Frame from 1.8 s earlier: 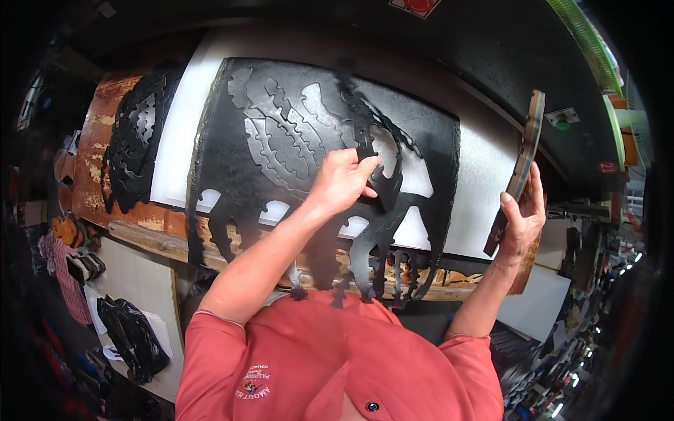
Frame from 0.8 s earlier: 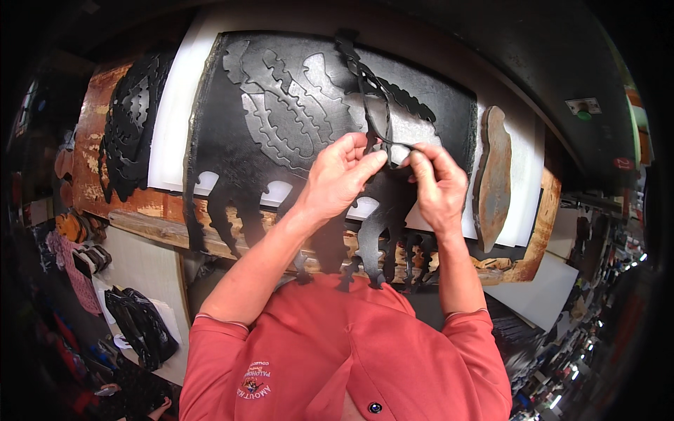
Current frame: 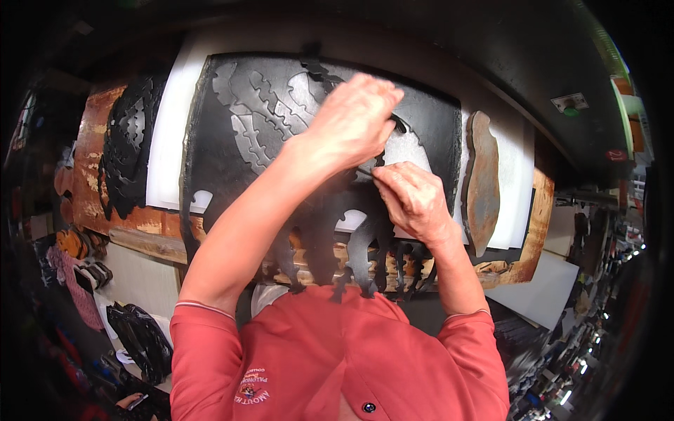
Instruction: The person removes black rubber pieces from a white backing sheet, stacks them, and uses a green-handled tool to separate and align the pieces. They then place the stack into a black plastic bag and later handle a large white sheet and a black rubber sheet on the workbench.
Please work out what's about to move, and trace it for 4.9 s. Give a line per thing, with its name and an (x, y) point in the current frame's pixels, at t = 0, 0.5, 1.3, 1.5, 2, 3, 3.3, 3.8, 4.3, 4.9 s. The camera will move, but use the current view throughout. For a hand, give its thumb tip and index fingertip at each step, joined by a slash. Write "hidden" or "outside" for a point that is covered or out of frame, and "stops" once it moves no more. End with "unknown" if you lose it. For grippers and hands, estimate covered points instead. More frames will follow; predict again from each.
bunch of notched black rubber strips: (388, 126) (382, 132) (446, 121) (456, 127) (527, 168) (272, 54) (272, 127) (268, 133) (268, 134) (266, 129)
left hand: (388, 117)/(398, 94) (371, 129)/(383, 118) (359, 161)/(362, 120) (390, 192)/(401, 169) (428, 175)/(407, 137) (268, 237)/(273, 213) (266, 220)/(281, 200) (282, 219)/(285, 212) (274, 223)/(292, 221) (292, 225)/(306, 218)
right hand: (383, 181)/(381, 173) (418, 151)/(419, 140) (493, 150)/(495, 140) (513, 154)/(516, 143) (579, 202)/(583, 187) (338, 88)/(328, 78) (310, 172)/(304, 167) (303, 171)/(302, 163) (304, 176)/(302, 168) (309, 165)/(310, 157)

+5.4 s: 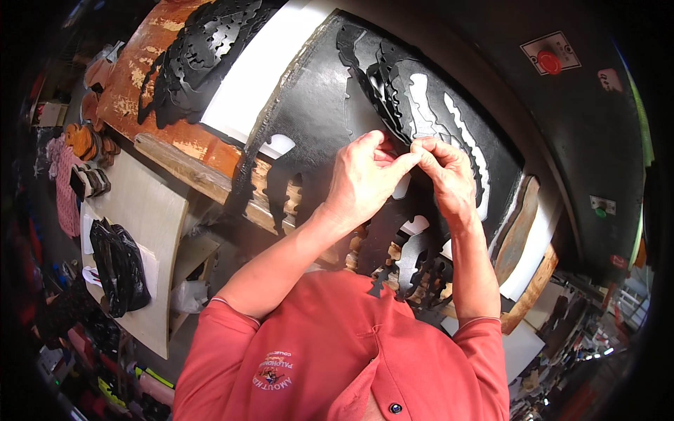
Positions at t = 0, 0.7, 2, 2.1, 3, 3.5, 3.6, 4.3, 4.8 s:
bunch of notched black rubber strips: (388, 100) (406, 112) (384, 88) (385, 88) (581, 160) (602, 187) (606, 193) (327, 148) (302, 166)
large black rubber sheet with cut holes: (374, 158) (374, 158) (374, 158) (374, 158) (395, 177) (388, 173) (371, 147) stops
left hand: (417, 156)/(390, 159) (385, 153)/(384, 147) (390, 143)/(392, 151) (391, 143)/(394, 149) (383, 132)/(381, 135) (382, 126)/(377, 122) (384, 134)/(374, 121) (367, 200)/(370, 204) (317, 186)/(338, 191)
right hand: (412, 151)/(407, 151) (443, 138)/(435, 137) (414, 142)/(411, 144) (417, 141)/(414, 145) (600, 201)/(615, 193) unknown

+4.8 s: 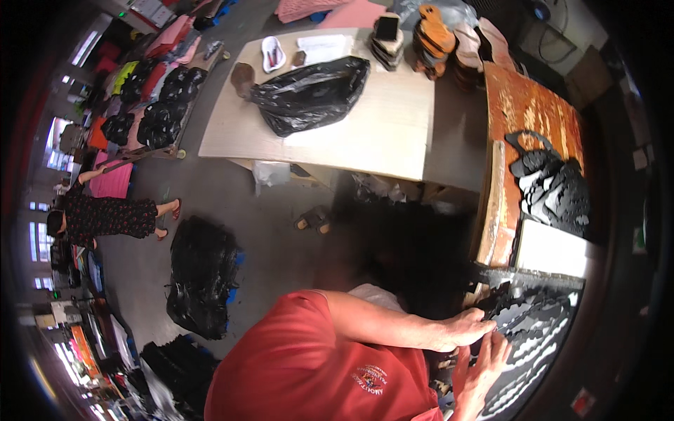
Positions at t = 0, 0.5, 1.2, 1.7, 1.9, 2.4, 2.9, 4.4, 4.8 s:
bunch of notched black rubber strips: (514, 314) (499, 318) (625, 233) (565, 208) (565, 207) hidden hidden hidden hidden
stack of black rubber cutouts: (553, 189) (553, 189) (553, 189) (553, 189) (553, 189) (554, 193) (554, 198) (558, 199) (564, 203)
left hand: (495, 323)/(488, 334) (483, 317)/(476, 328) (620, 231)/(611, 250) (550, 202)/(542, 210) (537, 179)/(531, 176) (521, 153)/(518, 148) (530, 179)/(528, 160) (557, 177)/(539, 157) (554, 210)/(545, 177)
right hand: (470, 345)/(489, 332) (522, 339)/(512, 336) (513, 344)/(502, 343) (537, 298)/(534, 297) (546, 240)/(554, 237) (532, 216)/(554, 214) (541, 228)/(553, 225) (539, 217)/(549, 215) (543, 219)/(548, 217)

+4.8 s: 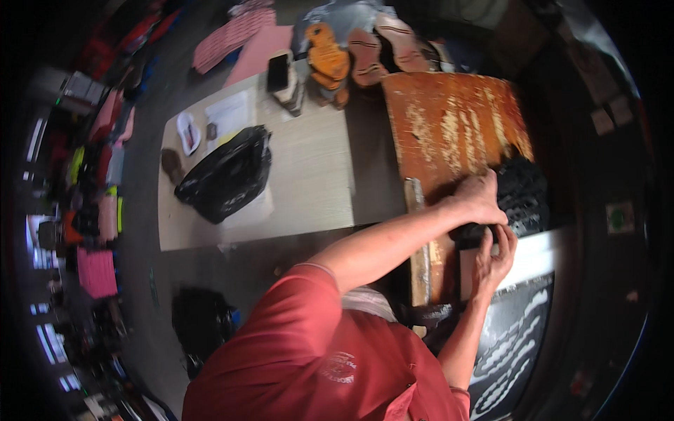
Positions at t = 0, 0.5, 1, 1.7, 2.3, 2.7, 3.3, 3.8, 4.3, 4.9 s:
stack of black rubber cutouts: (514, 200) (510, 202) (504, 204) (509, 204) (488, 203) (478, 198) (476, 180) (477, 183) (430, 238) (395, 258)
left hand: (499, 219)/(484, 182) (501, 223)/(489, 189) (494, 211)/(494, 196) (481, 210)/(491, 184) (462, 224)/(472, 193) (439, 217)/(450, 180) (445, 178)/(457, 146) (472, 202)/(482, 171) (408, 277)/(437, 235) (373, 280)/(413, 251)
right hand: (489, 232)/(496, 226) (502, 234)/(507, 231) (503, 239)/(507, 233) (494, 232)/(533, 214) (479, 228)/(491, 191) (481, 228)/(487, 199) (495, 225)/(504, 189) (476, 207)/(487, 187) (445, 263)/(456, 234) (409, 304)/(461, 236)

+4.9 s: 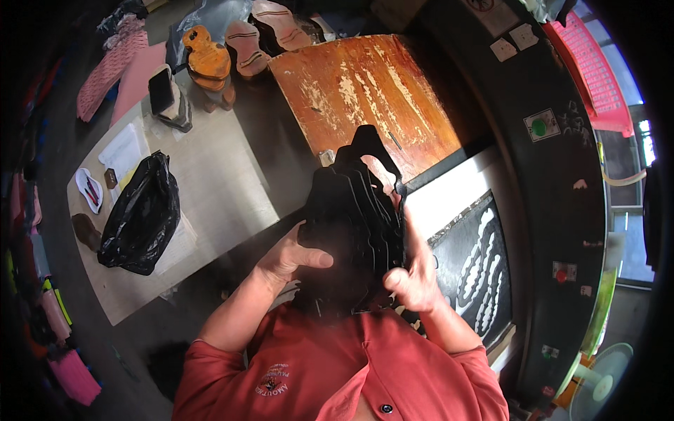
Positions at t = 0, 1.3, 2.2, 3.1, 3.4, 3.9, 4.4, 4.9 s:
stack of black rubber cutouts: (356, 232) (364, 190) (352, 202) (304, 209) (274, 205) (244, 275) (275, 332) (239, 357)
green-handled air blow gun: hidden hidden (616, 165) (545, 201) (520, 211) (363, 263) (317, 263) (246, 345)
left hand: (330, 263)/(354, 220) (353, 250)/(362, 203) (321, 226)/(359, 195) (278, 249)/(304, 204) (252, 248)/(277, 204) (239, 317)/(244, 275) (277, 368)/(276, 340) (241, 377)/(241, 355)
right hand: (380, 271)/(397, 188) (361, 228)/(364, 202) (407, 214)/(409, 169) unknown

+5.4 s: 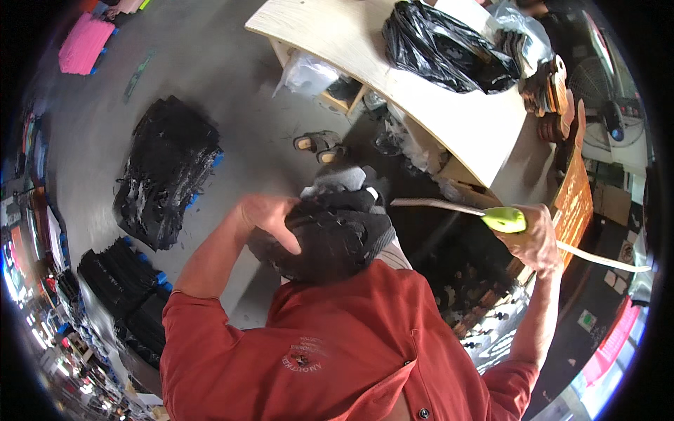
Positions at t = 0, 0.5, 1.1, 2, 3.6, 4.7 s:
stack of black rubber cutouts: (329, 232) (350, 246) (320, 154) (348, 138) (340, 226) (318, 129)
green-handled air blow gun: (503, 219) (500, 218) (487, 243) (495, 242) (497, 219) (482, 254)
left hand: (298, 251)/(330, 217) (320, 271)/(349, 241) (274, 173)/(330, 134) (302, 133)/(335, 118) (314, 244)/(339, 217) (281, 57)/(316, 71)
right hand: (498, 221)/(503, 209) (495, 234)/(494, 218) (484, 239)/(493, 238) (487, 240)/(496, 242) (494, 228)/(494, 213) (479, 245)/(488, 250)

